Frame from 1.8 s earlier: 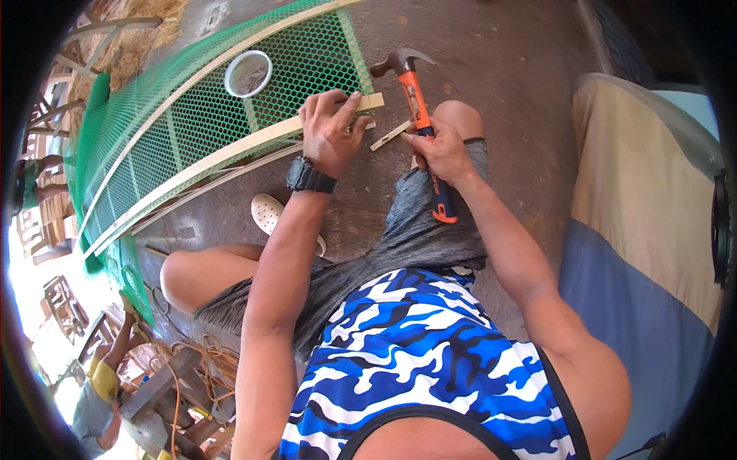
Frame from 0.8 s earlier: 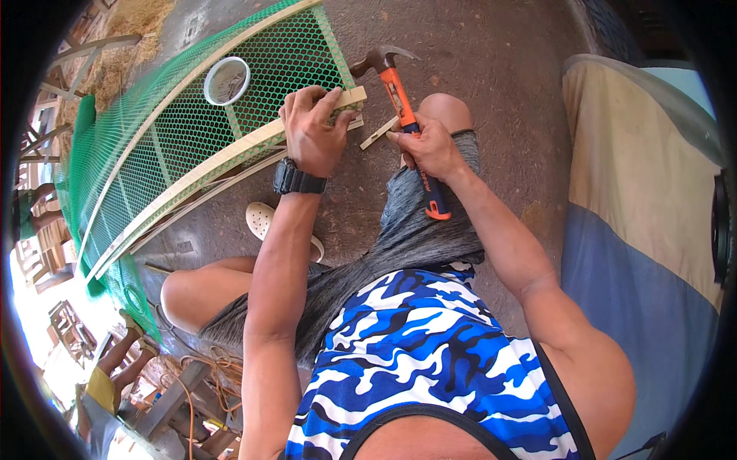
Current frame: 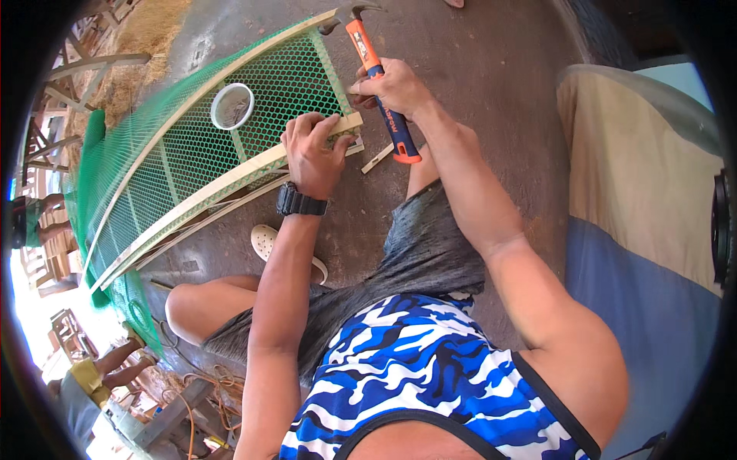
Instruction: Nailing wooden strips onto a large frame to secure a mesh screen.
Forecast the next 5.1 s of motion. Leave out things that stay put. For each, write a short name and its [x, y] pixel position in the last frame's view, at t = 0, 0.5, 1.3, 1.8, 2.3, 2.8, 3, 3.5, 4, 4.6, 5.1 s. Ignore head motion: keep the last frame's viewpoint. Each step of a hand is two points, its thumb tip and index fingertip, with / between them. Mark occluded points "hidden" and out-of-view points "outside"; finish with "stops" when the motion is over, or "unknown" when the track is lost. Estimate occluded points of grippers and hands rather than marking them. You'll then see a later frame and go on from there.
orange and blue claw hammer: [374, 71] [364, 63] [240, 71] [159, 155] [145, 191] [153, 177] stops
long pale wooden strip: [205, 193] [195, 203] [193, 204] [174, 215] [169, 221] [214, 183] [217, 184] [215, 186] [222, 181] stops
left hand: [347, 137]/[337, 117] [350, 142]/[338, 121] [353, 139]/[344, 117] [358, 130]/[355, 110] [360, 119]/[353, 103] [354, 138]/[344, 115] [349, 141]/[339, 118] [346, 142]/[336, 118] [343, 139]/[336, 115] [326, 137]/[325, 120] [330, 135]/[332, 117]
right hand: [354, 87]/[359, 82] [355, 77]/[365, 59] [259, 79]/[244, 60] [181, 151]/[164, 144] [160, 185]/[150, 179] [341, 51]/[363, 61] [324, 85]/[356, 99] [316, 94]/[358, 100] [316, 92]/[358, 97] [313, 92]/[354, 97] [313, 93]/[347, 100]

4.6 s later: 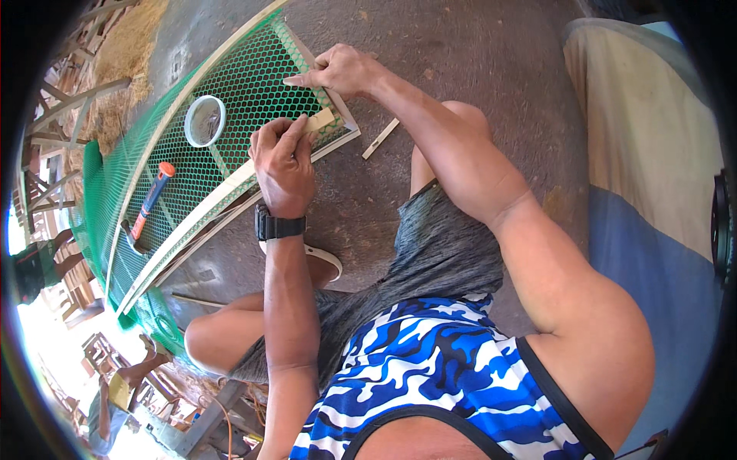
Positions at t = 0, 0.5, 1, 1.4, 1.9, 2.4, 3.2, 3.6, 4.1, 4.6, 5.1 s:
orange and blue claw hammer: [146, 207] [146, 207] [146, 207] [146, 207] [146, 207] [146, 207] [142, 216] [136, 224] [280, 74] [431, 168] [420, 165]
long pale wooden strip: [207, 206] [210, 204] [210, 203] [207, 206] [207, 209] [205, 210] [181, 236] [178, 240] [194, 223] [196, 220] [199, 216]
left hand: [311, 136]/[306, 117] [314, 133]/[313, 113] [317, 134]/[313, 113] [325, 136]/[314, 115] [325, 138]/[317, 118] [325, 137]/[321, 115] [337, 141]/[335, 112] [342, 140]/[335, 112] [325, 143]/[319, 117] stops
right hand: [290, 88]/[337, 85] [291, 89]/[330, 89] [292, 87]/[333, 87] [293, 87]/[331, 90] [294, 87]/[334, 88] [298, 83]/[338, 87] [164, 185]/[153, 182] [155, 201]/[157, 190] [288, 134]/[309, 119] [415, 187]/[434, 182] [411, 184]/[425, 190]

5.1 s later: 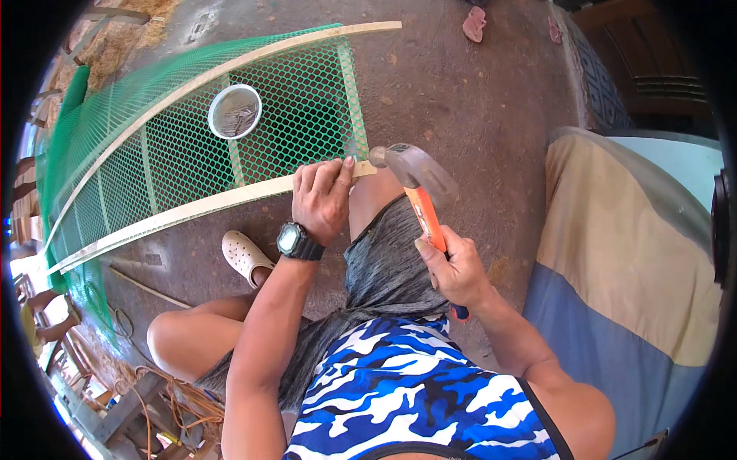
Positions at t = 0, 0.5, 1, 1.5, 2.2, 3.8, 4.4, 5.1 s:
right hand: [421, 243]/[425, 248] [445, 236]/[424, 253] [433, 238]/[418, 254] [416, 245]/[416, 258] [411, 246]/[414, 258] [418, 253]/[427, 244] [413, 241]/[421, 229] [417, 231]/[423, 224]

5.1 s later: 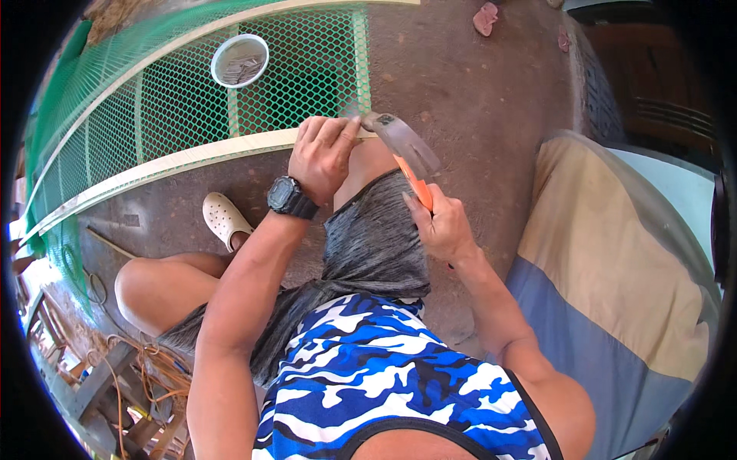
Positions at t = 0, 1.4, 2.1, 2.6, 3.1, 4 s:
orange and blue claw hammer: [421, 193] [427, 173] [402, 223] [394, 223] [385, 225] [459, 197]
long pale wooden strip: [182, 158] [180, 162] [161, 166] stops
left hand: [349, 143]/[360, 117] [351, 139]/[353, 105] [224, 69]/[222, 63] [245, 67]/[244, 58] [247, 50]/[242, 46] [361, 113]/[362, 105]
right hand: [411, 204]/[417, 198] [415, 182]/[427, 186] [391, 235]/[401, 237] [384, 240]/[395, 238] [376, 250]/[387, 242] [436, 212]/[441, 218]

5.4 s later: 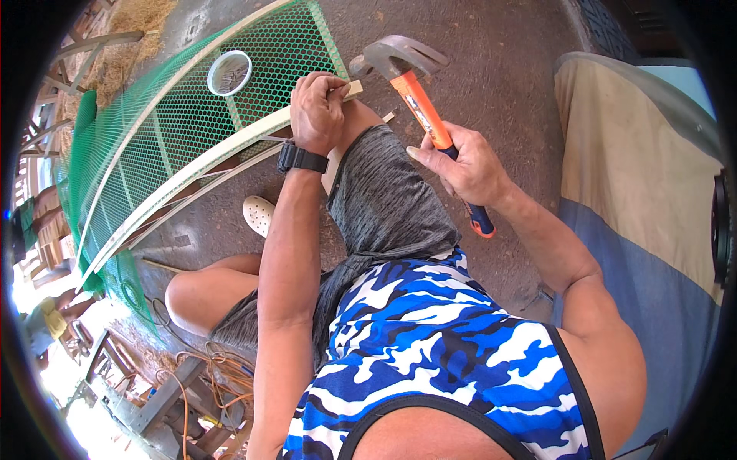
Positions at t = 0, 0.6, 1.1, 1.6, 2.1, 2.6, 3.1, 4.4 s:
orange and blue claw hammer: [433, 128] [428, 128] [420, 123] [419, 123] [421, 118] [431, 117] [422, 125] [417, 128]
left hand: [343, 87]/[340, 85] [348, 92]/[346, 87] [349, 91]/[348, 86] [347, 93]/[349, 87] [330, 95]/[336, 82] [345, 96]/[353, 82] [344, 95]/[353, 88] [341, 98]/[342, 65]
right hand: [418, 154]/[429, 158] [423, 147]/[419, 107] [421, 144]/[415, 103] [423, 142]/[419, 101] [419, 141]/[419, 78] [430, 138]/[435, 80] [424, 148]/[424, 89] [420, 148]/[416, 93]

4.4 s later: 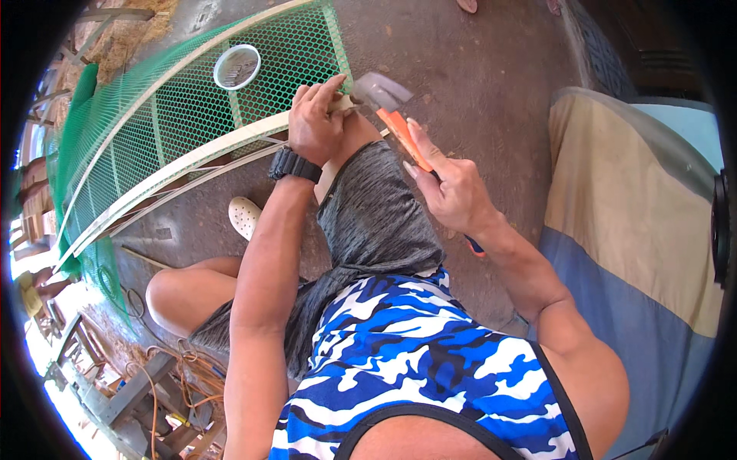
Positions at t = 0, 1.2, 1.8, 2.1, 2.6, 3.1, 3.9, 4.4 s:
orange and blue claw hammer: [415, 149] [407, 148] [404, 150] [399, 148] [417, 144] [404, 144] [416, 147] [391, 86]
left hand: [341, 109]/[346, 77] [339, 110]/[342, 84] [325, 89]/[348, 104] [330, 90]/[344, 98] [330, 91]/[345, 101] [333, 96]/[345, 104] [334, 96]/[347, 103] [337, 103]/[346, 113]
right hand: [415, 170]/[417, 116] [414, 169]/[414, 118] [405, 173]/[403, 123] [403, 168]/[398, 121] [409, 169]/[413, 119] [412, 173]/[406, 125] [411, 167]/[407, 118] [391, 104]/[390, 61]

